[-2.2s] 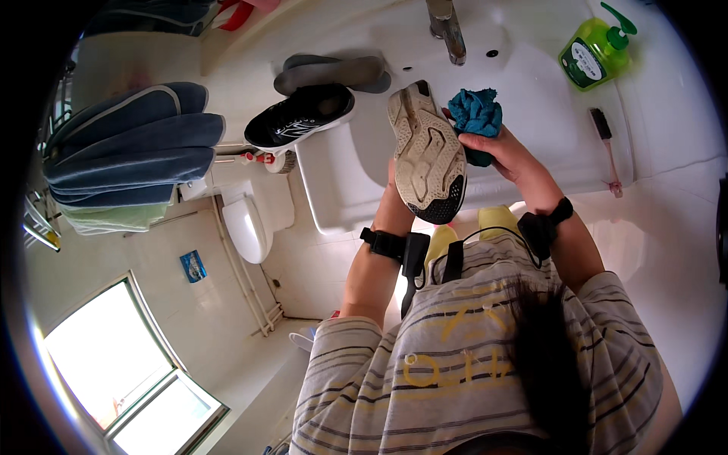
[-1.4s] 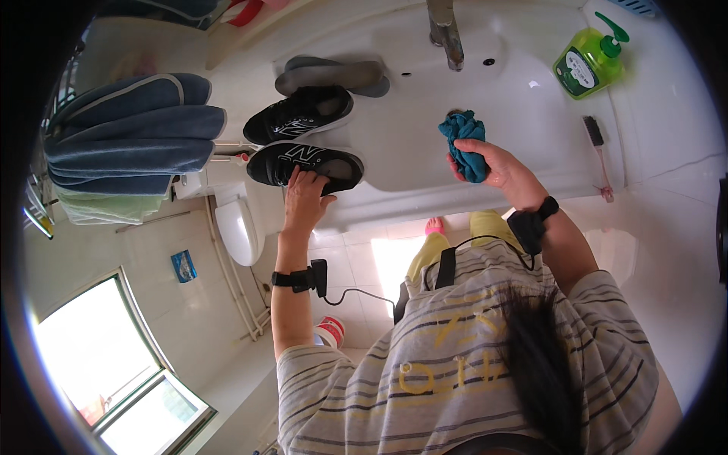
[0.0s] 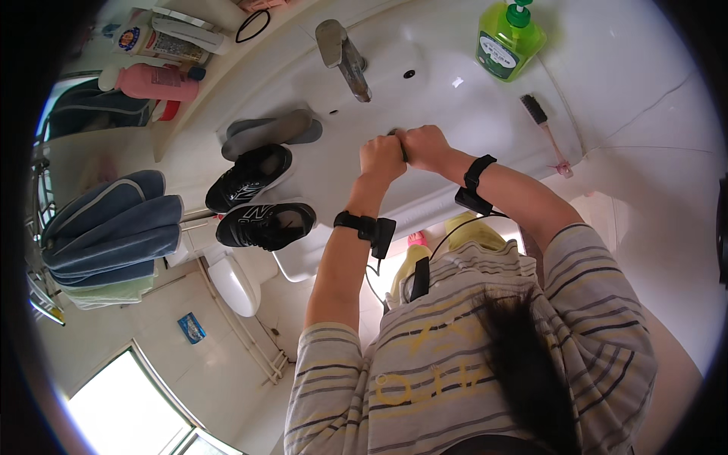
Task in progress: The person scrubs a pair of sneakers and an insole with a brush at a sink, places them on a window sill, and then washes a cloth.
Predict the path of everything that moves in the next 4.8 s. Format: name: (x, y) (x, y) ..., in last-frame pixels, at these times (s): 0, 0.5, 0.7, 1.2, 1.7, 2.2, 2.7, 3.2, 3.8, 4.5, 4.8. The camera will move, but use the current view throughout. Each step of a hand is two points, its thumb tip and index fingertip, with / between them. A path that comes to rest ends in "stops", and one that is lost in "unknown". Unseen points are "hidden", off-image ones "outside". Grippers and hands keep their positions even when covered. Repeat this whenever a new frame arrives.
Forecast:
black sneaker: (266, 225) (266, 225) (266, 225) (266, 225) (266, 225) (266, 225) (266, 225) (266, 225) (266, 225) (260, 227) (277, 212)
teal cloth: (400, 144) (390, 172) (365, 211) (273, 337) (236, 371) (200, 378) (193, 352) (190, 352) (214, 333) (291, 276) (290, 245)
pink-handled scrub brush: (545, 131) (538, 120) (526, 81) (254, 343) (218, 376) (198, 383) (201, 425) (202, 427) hidden hidden hidden
left hand: (392, 160)/(391, 154) (399, 195)/(386, 182) (384, 230)/(375, 218) (289, 342)/(278, 332) (249, 369)/(244, 364) (210, 382)/(208, 376) (204, 420)/(203, 419) (198, 416)/(199, 415) (211, 336)/(213, 320) (214, 219)/(216, 206) (226, 192)/(235, 184)
right hand: (405, 152)/(403, 144) (548, 135)/(551, 117) (532, 115)/(529, 97) (272, 346)/(270, 323) (223, 373)/(228, 371) (189, 375)/(195, 377) (183, 349)/(191, 350) (182, 347)/(187, 347) (207, 330)/(208, 327) (269, 257)/(276, 243) (273, 225)/(285, 215)

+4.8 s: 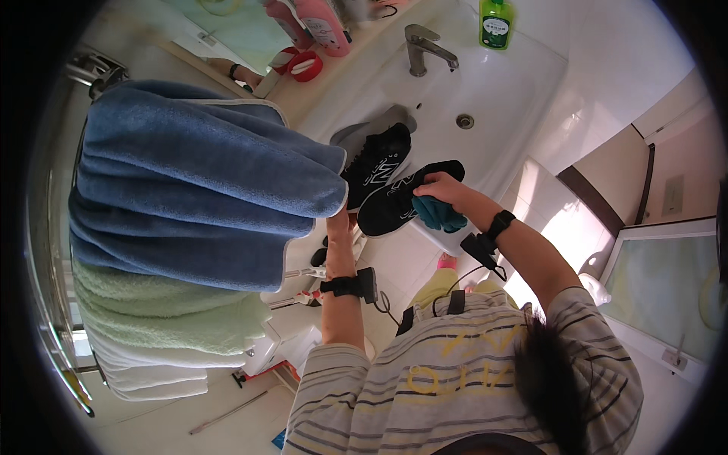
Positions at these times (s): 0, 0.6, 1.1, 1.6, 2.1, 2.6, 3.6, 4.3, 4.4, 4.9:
black sneaker: (404, 199) (421, 116) (443, 129) (442, 31) (457, 108) (451, 122) (520, 85) (680, 188) (683, 185) (683, 141)
black sneaker: (375, 165) (403, 174) (406, 150) (440, 65) (429, 138) (427, 153) (494, 111) (666, 171) (669, 168) (671, 128)
pair of gray insoles: (375, 123) (375, 123) (375, 123) (378, 129) (380, 134) (374, 142) (559, 111) (684, 202) (687, 199) (689, 152)
teal cloth: (438, 213) (459, 148) (453, 161) (475, 116) (477, 150) (470, 178) (543, 162) (665, 214) (669, 210) (679, 167)
left hand: (343, 191)/(346, 191) (364, 192)/(362, 194) (378, 150)/(366, 153) (469, 80)/(422, 36) (373, 145)/(362, 137) (366, 156)/(355, 153) (546, 134)/(537, 96) (675, 218)/(685, 197) (680, 211)/(687, 193) (690, 148)/(689, 143)
right hand: (418, 191)/(419, 189) (443, 125)/(438, 127) (443, 136)/(433, 130) (463, 89)/(452, 87) (469, 124)/(467, 118) (450, 160)/(455, 136) (552, 124)/(545, 119) (678, 209)/(674, 210) (681, 206)/(678, 207) (688, 161)/(685, 162)

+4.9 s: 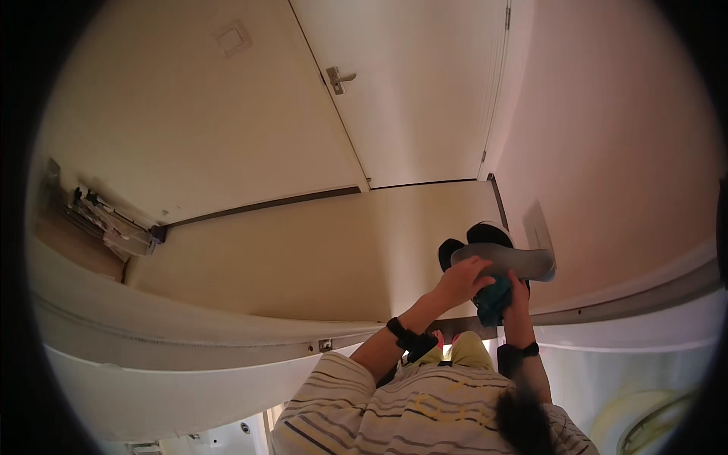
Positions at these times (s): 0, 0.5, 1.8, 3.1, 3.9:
black sneaker: (490, 237) (409, 160) hidden (405, 128) hidden
black sneaker: (449, 253) (395, 197) hidden (376, 125) hidden
pair of gray insoles: (504, 262) (430, 171) (305, 135) (401, 142) (448, 182)
teal cloth: (493, 300) (443, 199) (321, 152) (389, 152) (410, 189)
white door with metal handle: (409, 85) (409, 85) (456, 60) (539, 166) (582, 209)
left hand: (490, 282)/(490, 261) (316, 123)/(351, 104) (360, 106)/(361, 91) (390, 178)/(414, 174) (430, 199)/(432, 208)
right hand: (511, 271)/(510, 264) (438, 170)/(437, 171) (322, 141)/(325, 139) (399, 144)/(399, 154) (415, 196)/(429, 192)

